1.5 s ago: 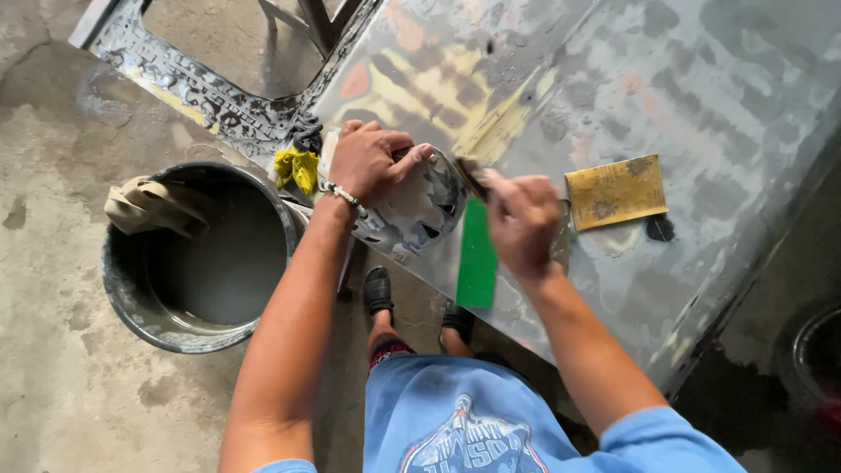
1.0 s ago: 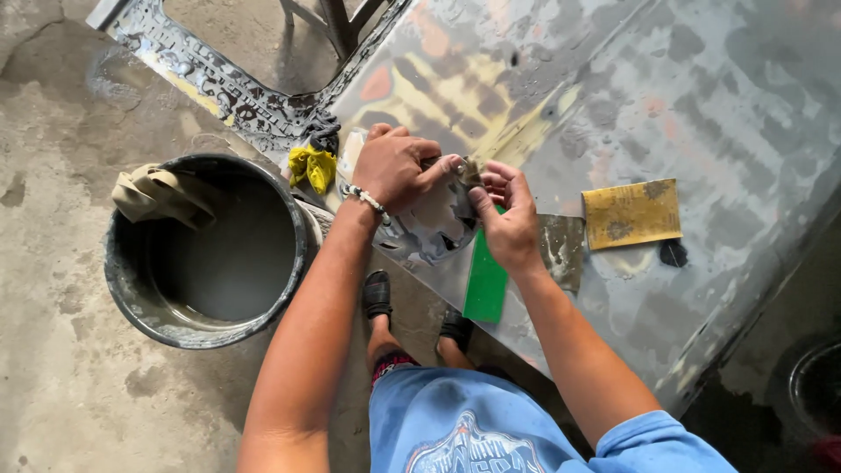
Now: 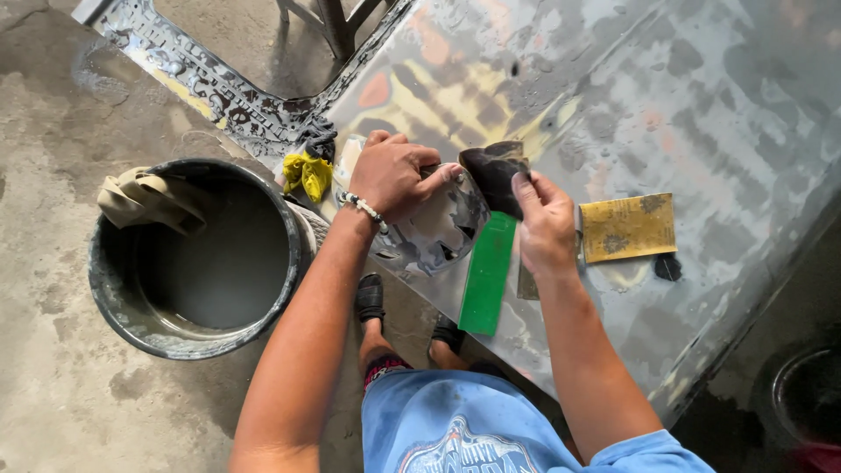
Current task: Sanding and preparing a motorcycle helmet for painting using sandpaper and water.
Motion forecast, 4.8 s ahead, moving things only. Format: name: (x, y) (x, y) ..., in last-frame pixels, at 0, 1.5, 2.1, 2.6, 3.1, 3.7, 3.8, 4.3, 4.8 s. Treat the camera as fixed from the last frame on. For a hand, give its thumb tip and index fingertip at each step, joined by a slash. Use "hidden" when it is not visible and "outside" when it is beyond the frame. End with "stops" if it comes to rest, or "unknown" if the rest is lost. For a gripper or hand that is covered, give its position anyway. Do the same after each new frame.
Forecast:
dark folded sandpaper: (497, 173) (479, 195) (476, 181) (478, 185) (479, 181) (484, 177) (476, 159) (469, 161) (477, 173)
left hand: (457, 172)/(428, 181) (460, 195)/(432, 169) (446, 153)/(425, 175) (443, 144)/(422, 171) (441, 140)/(420, 164) (448, 151)/(427, 170) (445, 146)/(426, 169) stops
right hand: (519, 180)/(511, 172) (471, 200)/(468, 192) (462, 182)/(467, 170) (461, 188)/(466, 173) (463, 187)/(463, 173) (465, 177)/(463, 166) (460, 163)/(460, 170) (454, 166)/(460, 169) (463, 180)/(464, 165)

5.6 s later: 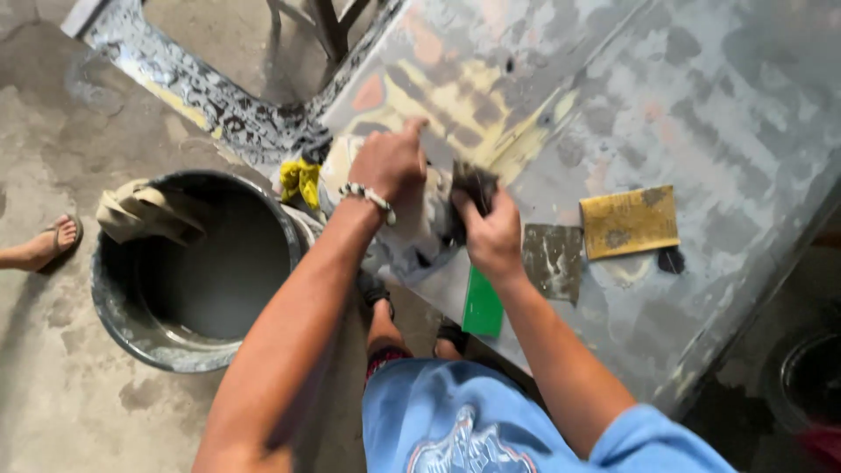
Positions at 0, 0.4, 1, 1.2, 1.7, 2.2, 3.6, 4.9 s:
dark folded sandpaper: (473, 188) (463, 170) (467, 175) (483, 150) (466, 176) (473, 173) (463, 186) (469, 164)
left hand: (413, 148)/(423, 122) (425, 152)/(432, 139) (430, 167)/(436, 147) (429, 159)/(439, 130) (426, 159)/(437, 139) (430, 163)/(439, 143) (422, 156)/(427, 141) (439, 171)/(438, 145)
right hand: (458, 192)/(460, 176) (445, 176)/(446, 167) (446, 178)/(455, 164) (465, 151)/(464, 160) (452, 184)/(455, 172) (453, 179)/(457, 170) (443, 193)/(447, 187) (449, 177)/(449, 181)

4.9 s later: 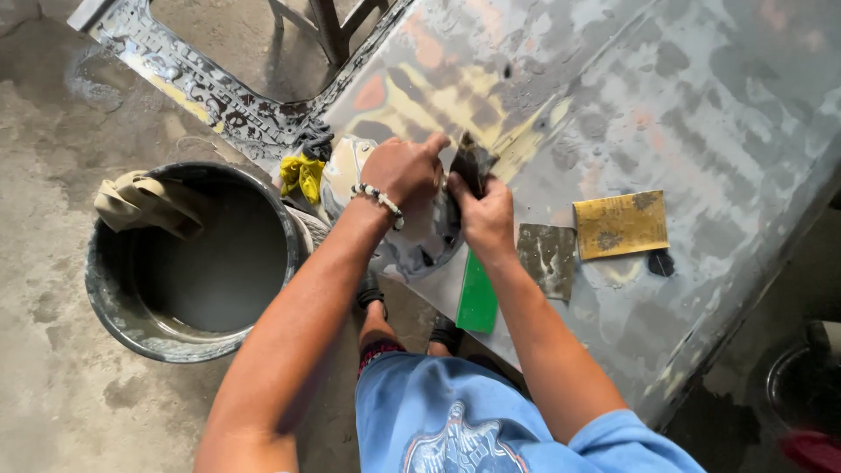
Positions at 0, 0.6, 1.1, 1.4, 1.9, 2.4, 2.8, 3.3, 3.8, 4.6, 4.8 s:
patchy gray helmet shell: (397, 210) (396, 212) (399, 214) (393, 204) (396, 211) (412, 221) (420, 230) (420, 232) (427, 229) (397, 220) (401, 221)
dark folded sandpaper: (472, 166) (469, 163) (475, 166) (469, 159) (467, 164) (531, 181) (543, 179) (462, 230) (462, 221) (432, 206) (435, 208)
left hand: (443, 171)/(443, 146) (439, 170)/(443, 148) (454, 174)/(450, 135) (446, 166)/(451, 145) (441, 170)/(443, 148) (449, 151)/(427, 151) (447, 191)/(434, 184) (437, 198)/(434, 187) (440, 220)/(428, 163) (445, 240)/(424, 174) (441, 232)/(430, 176)
right hand: (452, 177)/(451, 182) (451, 171)/(455, 184) (456, 173)/(455, 189) (455, 162)/(453, 187) (449, 170)/(448, 187) (508, 190)/(516, 176) (530, 184)/(541, 173) (459, 242)/(461, 205) (466, 237)/(447, 211) (445, 219)/(428, 189) (447, 222)/(427, 193)

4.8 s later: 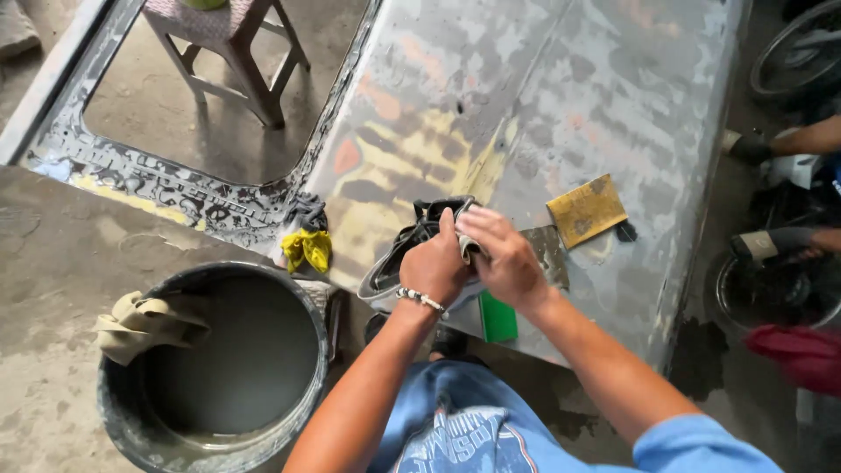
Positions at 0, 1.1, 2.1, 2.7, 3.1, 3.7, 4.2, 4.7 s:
patchy gray helmet shell: (424, 258) (427, 267) (424, 254) (430, 252) (444, 255) (470, 252) (458, 257) (466, 270)
dark folded sandpaper: (469, 236) (471, 242) (466, 239) (473, 235) (488, 233) (521, 189) (513, 229) (528, 269)
left hand: (465, 256)/(440, 210) (485, 265)/(439, 207) (466, 247)/(435, 199) (470, 241)/(435, 196) (482, 241)/(449, 198) (508, 256)/(475, 211) (492, 238)/(482, 221) (482, 233)/(469, 227)
right hand: (480, 246)/(461, 225) (471, 253)/(468, 214) (472, 246)/(455, 218) (477, 255)/(462, 229) (498, 253)/(479, 220) (523, 191)/(514, 182) (525, 269)/(501, 217) (520, 273)/(497, 256)

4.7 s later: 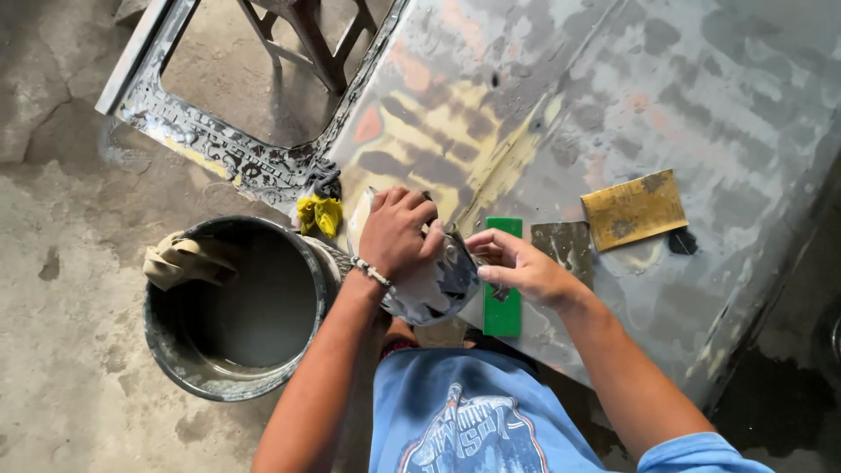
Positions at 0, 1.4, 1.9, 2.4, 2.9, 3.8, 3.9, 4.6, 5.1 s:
dark folded sandpaper: (494, 269) (488, 241) (485, 254) (502, 277) (494, 282) (498, 280) (500, 269) (490, 267) (487, 269)
left hand: (440, 226)/(431, 219) (469, 223)/(445, 235) (482, 224)/(448, 237) (482, 227)/(435, 229) (479, 221)/(435, 225) (481, 217)/(432, 226) (480, 216)/(433, 226) (465, 205)/(424, 223) (482, 221)/(442, 234)
right hand: (481, 273)/(465, 251) (472, 245)/(478, 246) (470, 252)/(472, 251) (474, 254)/(468, 249) (472, 248)/(465, 241) (480, 245)/(479, 246) (491, 242)/(488, 239) (484, 244)/(474, 239) (464, 230)/(460, 231)

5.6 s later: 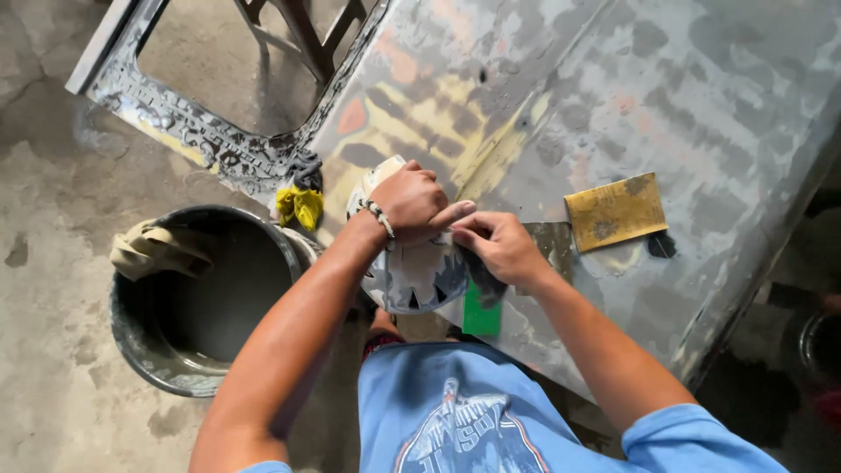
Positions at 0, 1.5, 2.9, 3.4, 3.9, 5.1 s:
patchy gray helmet shell: (410, 242) (421, 251) (389, 272) (402, 256) stops
dark folded sandpaper: (484, 272) (471, 247) (439, 259) (476, 228) (441, 235) (435, 232)
left hand: (468, 210)/(427, 223) (471, 202)/(435, 220) (425, 244)/(404, 249) (411, 212)/(403, 211) (407, 206)/(415, 200) (423, 240)/(431, 206)
right hand: (455, 234)/(452, 236) (458, 207)/(459, 218) (437, 248)/(448, 227) (464, 216)/(477, 203) (432, 229)/(433, 212) (443, 235)/(438, 221)

